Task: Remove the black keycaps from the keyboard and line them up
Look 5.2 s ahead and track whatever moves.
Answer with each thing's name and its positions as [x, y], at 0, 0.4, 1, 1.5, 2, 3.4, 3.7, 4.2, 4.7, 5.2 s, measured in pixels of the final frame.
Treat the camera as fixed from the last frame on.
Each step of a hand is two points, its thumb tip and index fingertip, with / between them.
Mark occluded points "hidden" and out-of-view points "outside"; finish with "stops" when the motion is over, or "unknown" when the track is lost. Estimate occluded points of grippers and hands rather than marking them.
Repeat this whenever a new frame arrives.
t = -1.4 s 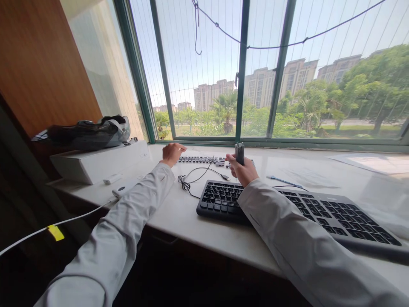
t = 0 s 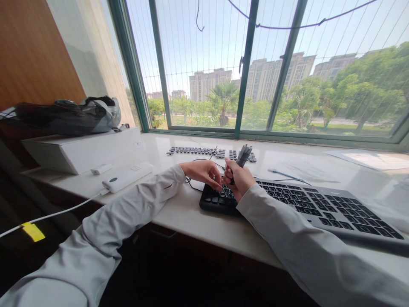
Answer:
black keycap puller: [242, 159] [237, 160] [233, 164] [230, 166] [225, 171] [234, 158] [230, 163] [228, 164] stops
black keycap: hidden hidden hidden hidden hidden [224, 161] [222, 163] [181, 148] hidden hidden
right hand: [221, 157]/[230, 168] [219, 159]/[224, 171] [219, 163]/[220, 174] [219, 168]/[216, 177] [215, 172]/[213, 180] [225, 163]/[227, 167] [225, 166]/[226, 170] stops

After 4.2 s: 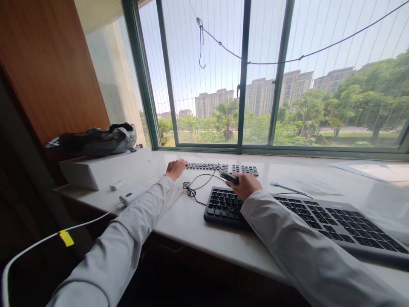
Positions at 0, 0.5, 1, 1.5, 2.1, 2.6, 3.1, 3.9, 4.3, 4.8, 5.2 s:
black keycap puller: [229, 178] [227, 178] [227, 179] [238, 167] [249, 168] [245, 175] [238, 177] [231, 179] [231, 182] [228, 183] [227, 184]
left hand: [187, 166]/[188, 166] [185, 170]/[183, 170] [182, 169]/[184, 170] [200, 154]/[199, 152] [231, 200]/[234, 198] [230, 204]/[227, 204] [227, 204]/[223, 204] [231, 209]/[232, 199] unknown
right hand: [229, 182]/[229, 184] [228, 182]/[227, 183] [228, 183]/[227, 184] [232, 169]/[230, 175] [231, 167]/[235, 177] [229, 175]/[231, 186] [223, 178]/[225, 189] [219, 179]/[221, 191] [220, 182]/[221, 189] [216, 186]/[219, 192] [215, 188]/[219, 193]

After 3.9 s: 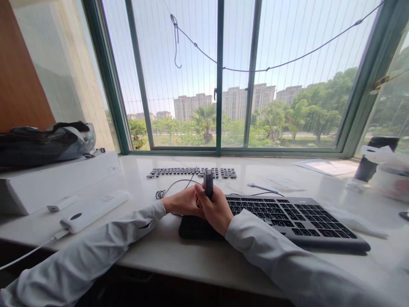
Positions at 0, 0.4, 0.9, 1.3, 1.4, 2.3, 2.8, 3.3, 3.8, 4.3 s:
black keycap puller: [208, 184] [209, 187] [206, 189] [204, 191] [205, 189] [228, 171] [218, 178] [218, 182] [216, 183] [214, 184]
black keycap: hidden hidden hidden hidden hidden hidden [207, 188] [208, 186] [166, 162] hidden
right hand: [195, 185]/[199, 198] [196, 189]/[198, 197] [193, 194]/[196, 200] [191, 196]/[196, 201] [193, 193]/[197, 200] [212, 170]/[214, 181] [207, 184]/[209, 188] [209, 185]/[213, 192] [212, 186]/[212, 190] [212, 188]/[213, 191]

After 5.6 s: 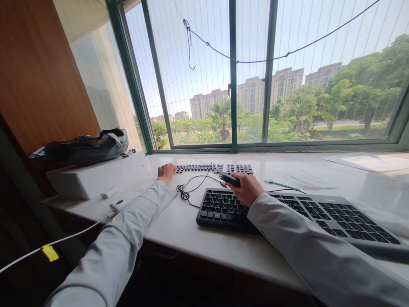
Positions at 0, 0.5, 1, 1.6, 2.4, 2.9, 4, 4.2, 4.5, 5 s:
black keycap puller: [229, 179] [229, 181] [229, 181] [229, 181] [229, 182] [229, 181] [241, 166] [255, 161] [257, 165] [259, 166]
left hand: [174, 172]/[176, 171] [170, 172]/[172, 172] [171, 171]/[171, 171] [173, 172]/[177, 171] [174, 173]/[178, 171] [174, 173]/[182, 169] [185, 162]/[192, 159] [199, 164]/[206, 165] [219, 184]/[228, 188] [235, 208]/[236, 206]
right hand: [227, 184]/[230, 186] [228, 185]/[229, 187] [228, 185]/[228, 187] [228, 185]/[228, 187] [227, 185]/[227, 187] [227, 186]/[228, 188] [228, 169]/[229, 176] [239, 158]/[236, 167] [246, 151]/[241, 167] [240, 159]/[244, 172]

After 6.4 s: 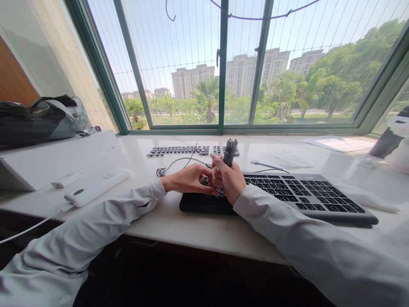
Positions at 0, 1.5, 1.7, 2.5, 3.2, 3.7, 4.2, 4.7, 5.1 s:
black keycap puller: [229, 153] [222, 165] [226, 165] [218, 163] [220, 160] [220, 162] [219, 161] [215, 165] [214, 166]
black keycap: hidden hidden hidden [208, 163] [211, 161] [210, 164] [180, 135] hidden hidden
right hand: [208, 153]/[214, 166] [205, 164]/[209, 176] [207, 162]/[211, 174] [211, 165]/[214, 165] [214, 163]/[217, 168] [214, 165]/[216, 169] [216, 165]/[216, 165] [215, 168]/[216, 170] [215, 169]/[215, 170]

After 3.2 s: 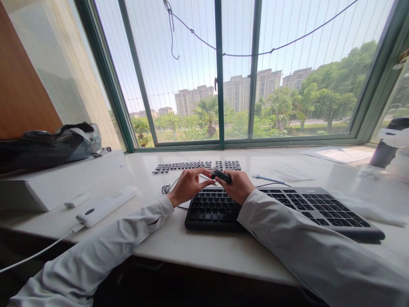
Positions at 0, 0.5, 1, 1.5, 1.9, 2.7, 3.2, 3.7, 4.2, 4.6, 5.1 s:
black keycap puller: [222, 176] [222, 178] [221, 176] [218, 181] [217, 182] [216, 182] [216, 182] [216, 182] [215, 182] [216, 181] [234, 159]
black keycap: [213, 177] [213, 180] [184, 153] hidden hidden hidden hidden hidden hidden hidden hidden
left hand: [215, 181]/[212, 176] [214, 182]/[211, 179] [186, 159]/[186, 156] [171, 172]/[173, 171] [170, 171]/[171, 171] [173, 172]/[174, 171] [171, 171]/[170, 174] [169, 170]/[171, 172] [166, 170]/[171, 170] [167, 169]/[171, 170] [189, 155]/[190, 151]
right hand: [217, 179]/[219, 183] [217, 181]/[219, 184] [218, 180]/[219, 181] [218, 184]/[219, 185] [218, 185]/[218, 186] [217, 185]/[217, 186] [217, 185]/[216, 186] [217, 185]/[216, 186] [217, 185]/[216, 185] [217, 184]/[217, 185] [221, 165]/[221, 168]

